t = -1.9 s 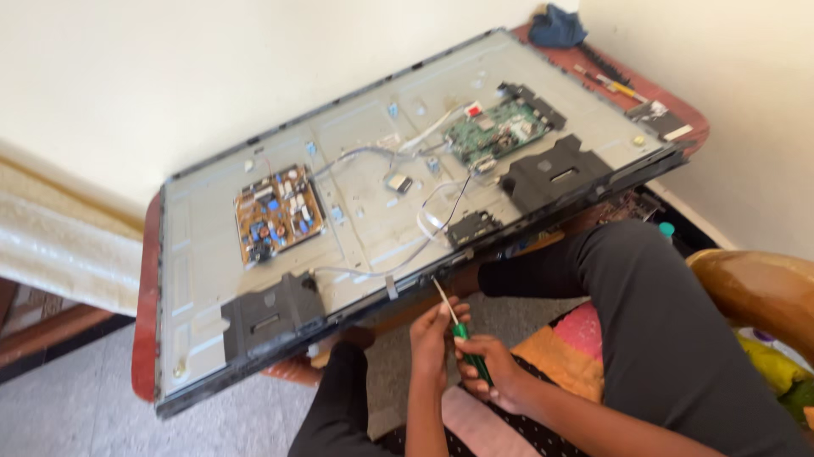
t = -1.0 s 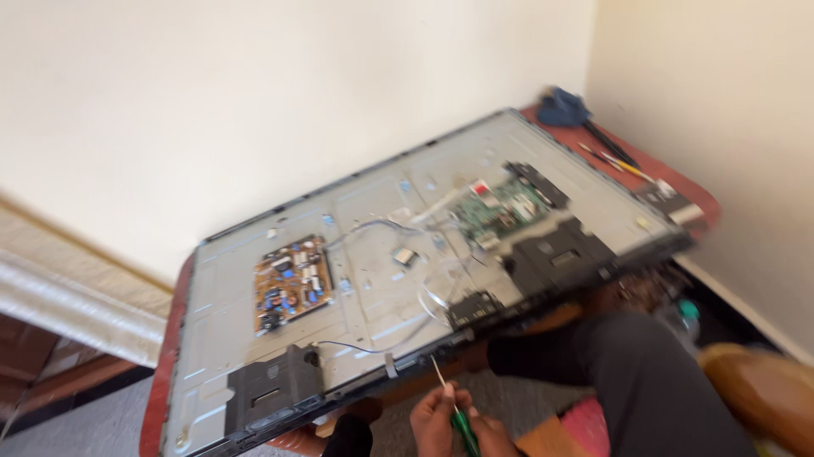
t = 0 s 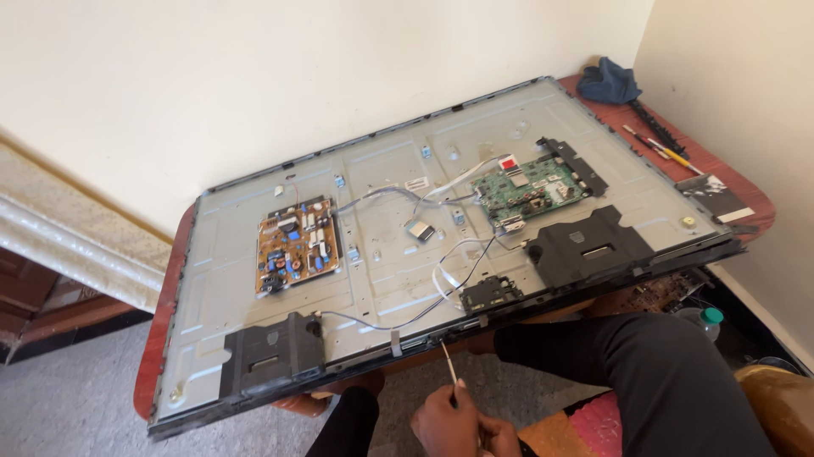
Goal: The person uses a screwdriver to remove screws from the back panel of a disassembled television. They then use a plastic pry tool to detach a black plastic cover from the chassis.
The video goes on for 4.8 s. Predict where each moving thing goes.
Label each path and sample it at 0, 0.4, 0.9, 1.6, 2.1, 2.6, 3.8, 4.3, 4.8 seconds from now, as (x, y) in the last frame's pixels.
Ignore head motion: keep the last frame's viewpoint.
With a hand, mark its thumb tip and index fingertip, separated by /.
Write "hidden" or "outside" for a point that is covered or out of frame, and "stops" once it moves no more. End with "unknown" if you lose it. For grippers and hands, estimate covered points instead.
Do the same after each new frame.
left hand: (458, 385)/(463, 408) (455, 375)/(463, 396) (466, 403)/(456, 384) (481, 410)/(464, 409) (448, 389)/(450, 376) (455, 397)/(462, 389) (457, 375)/(451, 370) (445, 371)/(447, 363) (448, 374)/(442, 359)
right hand: (471, 407)/(459, 426) (474, 413)/(460, 430) (473, 414)/(458, 427) (478, 415)/(462, 423) (479, 422)/(461, 426) (489, 400)/(461, 413) (453, 426)/(465, 429) (456, 427)/(461, 435) (473, 401)/(454, 417)

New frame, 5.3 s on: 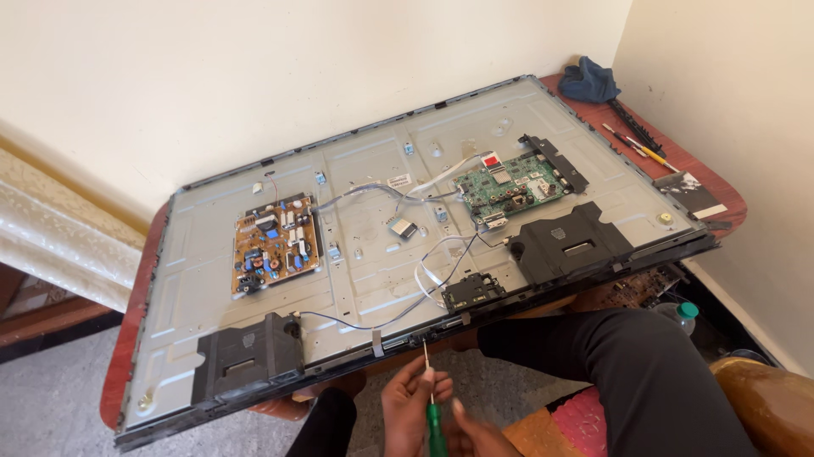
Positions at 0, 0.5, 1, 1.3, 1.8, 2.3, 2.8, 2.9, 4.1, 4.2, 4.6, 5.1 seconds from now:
green-handled screwdriver: (432, 401) (441, 397) (440, 402) (438, 405) (438, 403) (442, 401) (447, 397) (446, 395) (446, 398) (448, 397) (450, 399) (454, 403)
left hand: (431, 369)/(427, 354) (437, 367)/(437, 367) (430, 371)/(429, 354) (432, 369)/(432, 358) (432, 369)/(430, 357) (435, 368)/(431, 354) (439, 362)/(439, 372) (437, 361)/(439, 368) (443, 363)/(439, 378) (437, 356)/(450, 369) (448, 362)/(444, 375) (438, 371)/(446, 365)
right hand: (450, 408)/(443, 428) (445, 437)/(454, 442) (453, 416)/(435, 445) (445, 426)/(441, 447) (445, 423)/(440, 447) (453, 418)/(439, 438) (444, 420)/(456, 410) (448, 419)/(452, 416) (441, 406)/(441, 427) (448, 392)/(453, 428) (449, 416)/(456, 414) (476, 406)/(463, 422)

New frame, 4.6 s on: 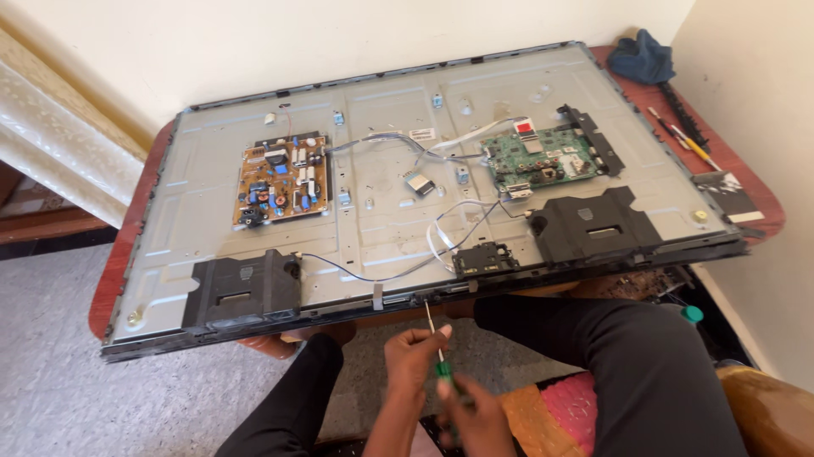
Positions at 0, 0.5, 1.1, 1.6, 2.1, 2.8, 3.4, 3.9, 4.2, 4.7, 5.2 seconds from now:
green-handled screwdriver: (443, 366) (445, 370) (454, 366) (446, 368) (433, 365) (438, 368) (469, 356) (476, 347) (480, 346) (475, 347) (473, 347)
left hand: (447, 329)/(440, 341) (435, 337)/(443, 332) (441, 334)/(449, 330) (439, 335)/(439, 329) (432, 332)/(438, 334) (434, 337)/(428, 335) (424, 324)/(429, 327) (428, 330)/(423, 324) (427, 332)/(423, 323) (430, 340)/(424, 329) (435, 342)/(429, 334)
right hand: (440, 382)/(446, 381) (466, 376)/(451, 390) (467, 366)/(445, 393) (454, 364)/(447, 383) (453, 362)/(437, 389) (450, 374)/(439, 388) (468, 369)/(473, 353) (476, 366)/(474, 333) (478, 359)/(474, 328) (475, 358)/(471, 327) (472, 359)/(466, 325)

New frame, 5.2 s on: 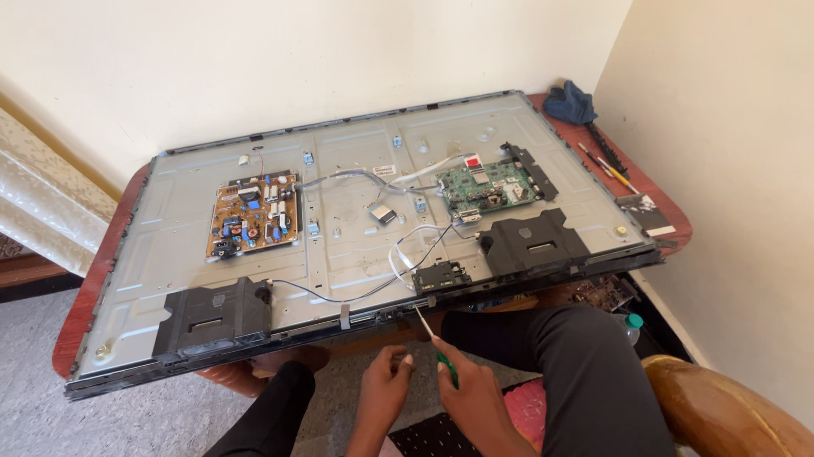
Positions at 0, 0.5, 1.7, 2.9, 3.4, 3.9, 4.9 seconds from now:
green-handled screwdriver: (441, 357) (444, 357) (450, 342) (447, 357) stops
left hand: (409, 357)/(404, 350) (412, 350)/(401, 322) (440, 315)/(448, 317) (438, 330)/(449, 344) stops

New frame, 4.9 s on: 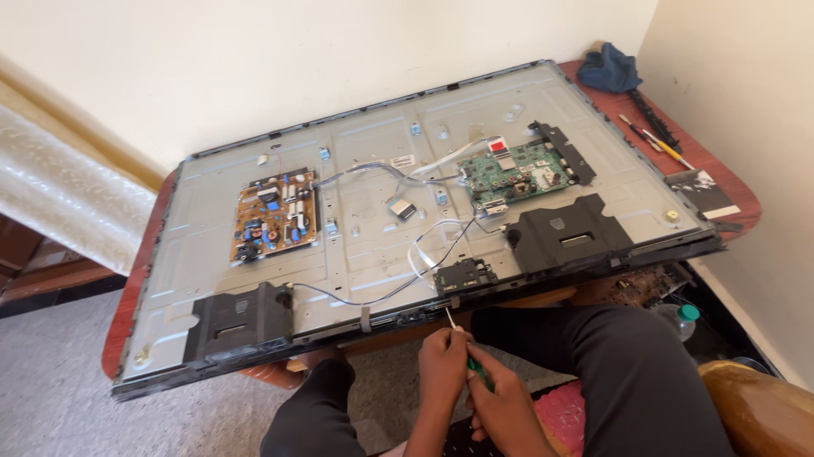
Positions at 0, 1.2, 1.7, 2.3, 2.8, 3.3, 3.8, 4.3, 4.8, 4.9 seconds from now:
green-handled screwdriver: (468, 358) (416, 379) (412, 372) (417, 383) (421, 381) (413, 376) (415, 374) (419, 373) (425, 379) (422, 381)
left hand: (457, 330)/(467, 342) (401, 341)/(409, 368) (398, 336)/(404, 363) (387, 323)/(401, 326) (365, 316)/(383, 322) (358, 311)/(350, 323) (359, 311)/(348, 321) (358, 312)/(348, 321) (402, 356)/(423, 372) (403, 350)/(422, 358)
right hand: (466, 373)/(465, 346) (417, 392)/(415, 366) (415, 391)/(408, 359) (419, 402)/(418, 368) (419, 400)/(418, 366) (413, 394)/(411, 364) (415, 388)/(411, 360) (416, 383)/(417, 359) (432, 391)/(426, 369) (428, 394)/(426, 367)

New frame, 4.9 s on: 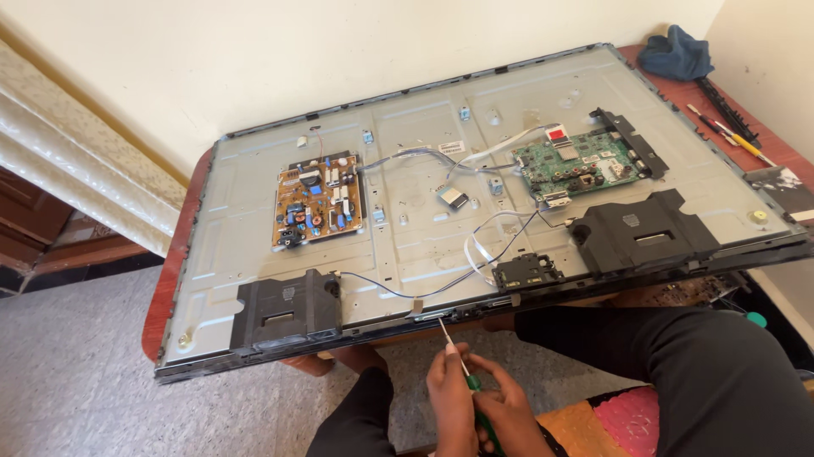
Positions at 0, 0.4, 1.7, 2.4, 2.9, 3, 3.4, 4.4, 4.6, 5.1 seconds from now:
left hand: (450, 344)/(468, 353) (449, 339)/(455, 336) (457, 345)/(461, 338) (457, 347)/(458, 338) (458, 351)/(459, 341) (457, 351)/(459, 340) (459, 351)/(462, 342) (462, 350)/(475, 361) (463, 345)/(474, 359) (459, 348)/(471, 350)
right hand: (476, 392)/(472, 363) (467, 362)/(471, 390) (471, 363)/(459, 387) (467, 369)/(454, 387) (467, 374)/(447, 383) (468, 375)/(448, 383) (469, 372)/(450, 390) stops

